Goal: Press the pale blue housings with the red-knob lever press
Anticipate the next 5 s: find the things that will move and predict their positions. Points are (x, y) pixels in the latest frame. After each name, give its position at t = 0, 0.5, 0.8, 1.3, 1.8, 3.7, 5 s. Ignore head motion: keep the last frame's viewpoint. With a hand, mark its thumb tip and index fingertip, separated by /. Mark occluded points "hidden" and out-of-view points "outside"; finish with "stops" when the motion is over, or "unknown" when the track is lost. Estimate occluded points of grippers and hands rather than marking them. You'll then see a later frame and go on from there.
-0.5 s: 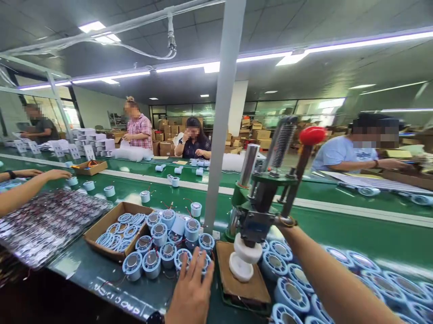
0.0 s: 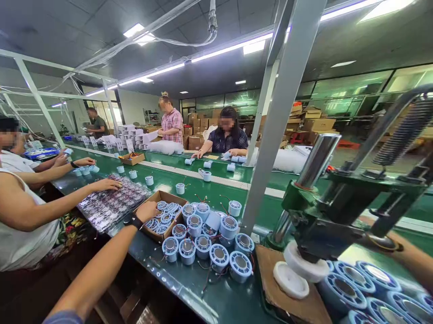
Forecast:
red-knob press lever: (414, 200) (414, 200) (414, 200) (414, 200) (414, 200) hidden outside
pale blue housing with wires: hidden outside outside outside outside (296, 282) (226, 306)
pale blue slotted ring: hidden hidden (247, 320) (260, 323) outside hidden (226, 305)

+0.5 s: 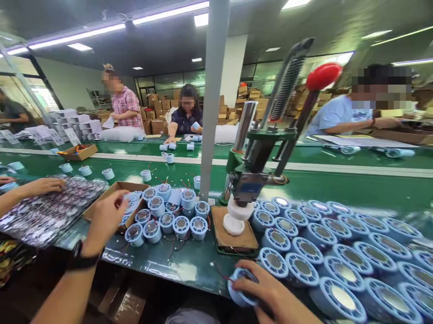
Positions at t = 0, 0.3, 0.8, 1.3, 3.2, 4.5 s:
pale blue housing with wires: (242, 286) (241, 275) (230, 274) (221, 268) (237, 225) (188, 263)
pale blue slotted ring: hidden (205, 265) (212, 264) (221, 265) hidden (188, 262)
left hand: (131, 204)/(134, 199) (199, 259)/(208, 252) (213, 275)/(212, 243) (217, 280)/(221, 246) (244, 227)/(226, 195) (174, 270)/(176, 240)
right hand: (266, 305)/(232, 289) (240, 282)/(232, 282) (229, 281)/(230, 256) (222, 278)/(230, 245) unknown

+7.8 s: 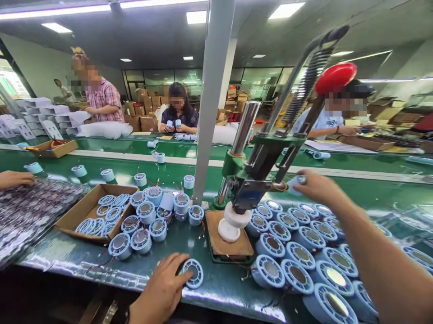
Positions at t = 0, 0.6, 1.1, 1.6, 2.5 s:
red-knob press lever: (311, 119) (311, 119) (311, 119) (311, 119) (298, 131)
pale blue housing with wires: (296, 184) (223, 282) (210, 276) (207, 274) (232, 232)
pale blue slotted ring: (192, 273) (190, 265) (209, 272) (206, 271) hidden
left hand: (170, 279)/(191, 274) (182, 289)/(191, 246) (205, 285)/(204, 245) (208, 282)/(200, 248) (241, 233)/(236, 213)
right hand: (294, 177)/(302, 180) (233, 302)/(208, 273) (213, 286)/(213, 255) (209, 287)/(205, 257) (348, 48)/(311, 68)

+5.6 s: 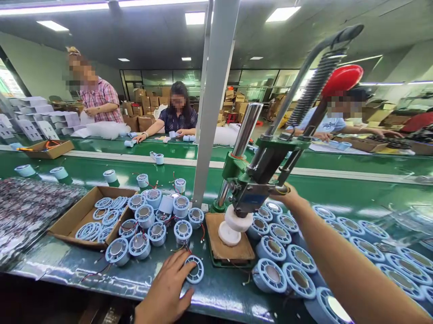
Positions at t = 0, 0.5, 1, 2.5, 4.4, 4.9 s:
pale blue housing with wires: hidden (232, 300) (214, 290) (221, 243) (190, 249) (190, 248)
pale blue slotted ring: (194, 269) (191, 271) (201, 281) (220, 240) hidden hidden
left hand: (183, 288)/(196, 266) (190, 284)/(196, 260) (198, 294)/(202, 259) (223, 257)/(222, 230) (182, 262)/(193, 241) (98, 217)/(93, 216)
right hand: (269, 172)/(272, 177) outside/(222, 317) (212, 297)/(211, 268) (358, 78)/(350, 60) unknown

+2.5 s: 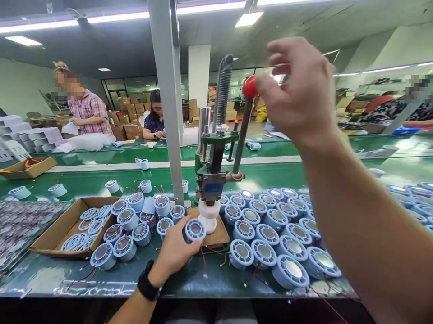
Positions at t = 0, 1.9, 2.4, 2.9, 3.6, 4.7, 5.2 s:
red-knob press lever: (244, 126) (244, 126) (244, 126) (244, 126) (244, 126) (241, 135) (276, 152)
pale blue housing with wires: (195, 231) (171, 243) stops
pale blue housing with wires: hidden hidden hidden hidden (198, 278) (197, 220) (208, 227)
pale blue slotted ring: hidden hidden hidden (168, 298) (198, 273) (197, 218) (200, 224)
left hand: (197, 243)/(197, 220) (166, 256)/(174, 235) (83, 227)/(78, 227) (159, 278)/(170, 274) (194, 285)/(194, 248) (204, 226)/(198, 208) (215, 228)/(208, 204)

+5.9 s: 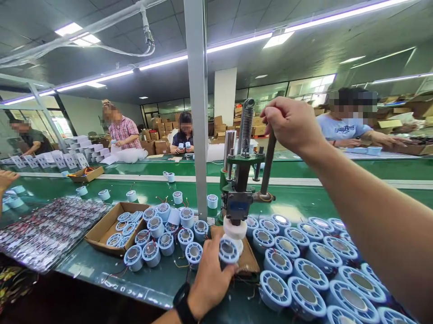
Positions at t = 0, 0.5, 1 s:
pale blue housing with wires: (185, 238) (185, 238) (181, 262)
pale blue housing with wires: (194, 255) (194, 255) (202, 263)
pale blue housing with wires: (229, 253) (207, 280) (212, 286)
pale blue slotted ring: (229, 249) (208, 277) (212, 284)
left hand: (231, 269)/(223, 233) (190, 262)/(196, 243) (185, 280)/(191, 268)
right hand: (269, 108)/(259, 119) (217, 277)/(204, 250) (205, 288)/(200, 262)

